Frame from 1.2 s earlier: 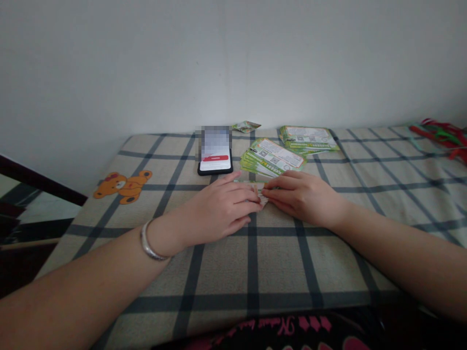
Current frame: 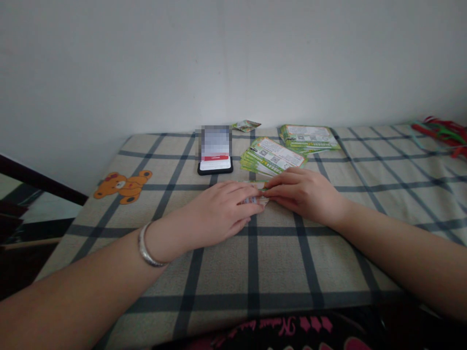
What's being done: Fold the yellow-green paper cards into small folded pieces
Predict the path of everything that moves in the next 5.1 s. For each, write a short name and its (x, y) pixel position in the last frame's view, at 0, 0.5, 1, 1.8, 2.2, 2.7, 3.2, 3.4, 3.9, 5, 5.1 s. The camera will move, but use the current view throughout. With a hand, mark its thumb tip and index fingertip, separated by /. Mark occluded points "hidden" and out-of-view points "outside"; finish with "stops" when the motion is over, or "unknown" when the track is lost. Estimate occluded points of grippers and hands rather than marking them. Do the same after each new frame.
right hand: (272, 198)/(264, 196) (273, 206)/(265, 204) (274, 211)/(267, 208) (278, 205)/(273, 203) (285, 196)/(277, 197) (288, 193)/(281, 194) (290, 192)/(286, 195) (287, 198)/(283, 199) (281, 207)/(272, 206) (282, 190)/(276, 189) (282, 190)/(277, 190)

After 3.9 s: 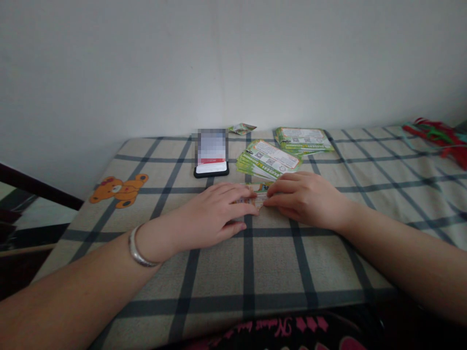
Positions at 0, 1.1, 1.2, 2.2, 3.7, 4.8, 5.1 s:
left hand: (243, 224)/(257, 214) (242, 223)/(255, 216) (243, 224)/(255, 215) (244, 205)/(243, 206) (226, 200)/(240, 202) (237, 194)/(247, 174) (242, 209)/(255, 203)
right hand: (273, 208)/(265, 207) (274, 192)/(269, 190) (274, 192)/(270, 191) (267, 212)/(267, 203) (274, 194)/(268, 194) (273, 188)/(275, 183) (273, 188)/(272, 183)

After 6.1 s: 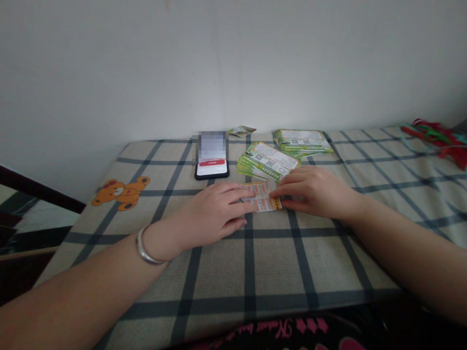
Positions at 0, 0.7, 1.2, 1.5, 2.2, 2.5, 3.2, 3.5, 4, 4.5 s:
right hand: (280, 203)/(271, 197) (275, 202)/(270, 202) (266, 197)/(264, 196) (263, 196)/(261, 195) (265, 195)/(266, 196) (265, 199)/(264, 196) (267, 201)/(263, 199) (267, 202)/(265, 199) (267, 201)/(263, 199) (269, 205)/(264, 204)

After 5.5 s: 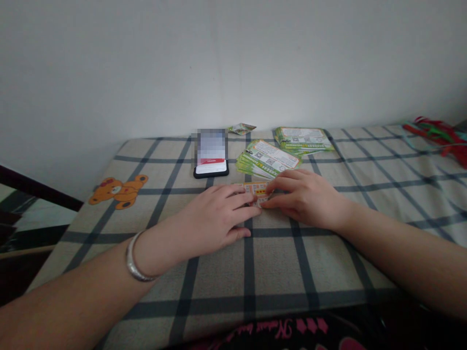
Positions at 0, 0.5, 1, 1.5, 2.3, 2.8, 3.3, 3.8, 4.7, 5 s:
left hand: (248, 231)/(259, 210) (246, 232)/(259, 212) (246, 233)/(260, 214) (245, 230)/(259, 212) (242, 217)/(240, 201) (238, 208)/(235, 194) (240, 204)/(247, 181) (243, 206)/(247, 188) stops
right hand: (274, 206)/(261, 206) (283, 195)/(271, 201) (291, 185)/(277, 192) (286, 191)/(273, 190) (284, 200)/(271, 201) (272, 195)/(272, 195) (261, 199)/(258, 182) (260, 204)/(256, 188) (262, 202)/(258, 188) (262, 200)/(261, 189)

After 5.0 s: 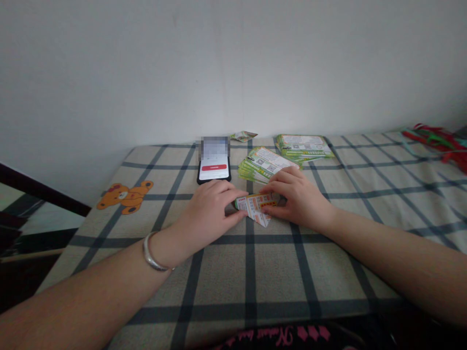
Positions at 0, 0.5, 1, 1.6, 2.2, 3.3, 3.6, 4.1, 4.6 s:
left hand: (245, 210)/(247, 197) (242, 206)/(250, 196) (244, 208)/(247, 204) (240, 205)/(246, 204) (243, 208)/(246, 207) (242, 213)/(249, 207) (241, 214)/(247, 209) (239, 213)/(244, 211) (236, 212)/(237, 212)
right hand: (263, 206)/(262, 196) (263, 206)/(267, 196) (261, 203)/(266, 199) (264, 205)/(262, 205) (263, 209)/(263, 209) (262, 211)/(265, 211) (264, 212)/(262, 210) (272, 211)/(271, 210) (278, 208)/(283, 210)

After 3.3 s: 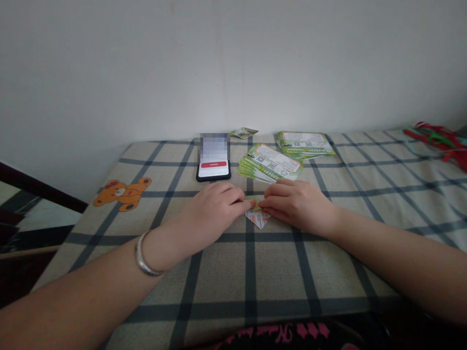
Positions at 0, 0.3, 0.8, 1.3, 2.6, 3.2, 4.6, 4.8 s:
left hand: (243, 211)/(250, 205) (242, 211)/(248, 207) (239, 211)/(244, 208) (236, 209)/(237, 210) (244, 212)/(248, 201) (245, 210)/(247, 197) (244, 203)/(249, 181) (243, 202)/(250, 182)
right hand: (264, 209)/(266, 209) (265, 209)/(263, 208) (273, 209)/(272, 208) (280, 206)/(284, 208) (277, 206)/(277, 198) (271, 210)/(266, 195) (271, 209)/(268, 201) (269, 204)/(268, 186)

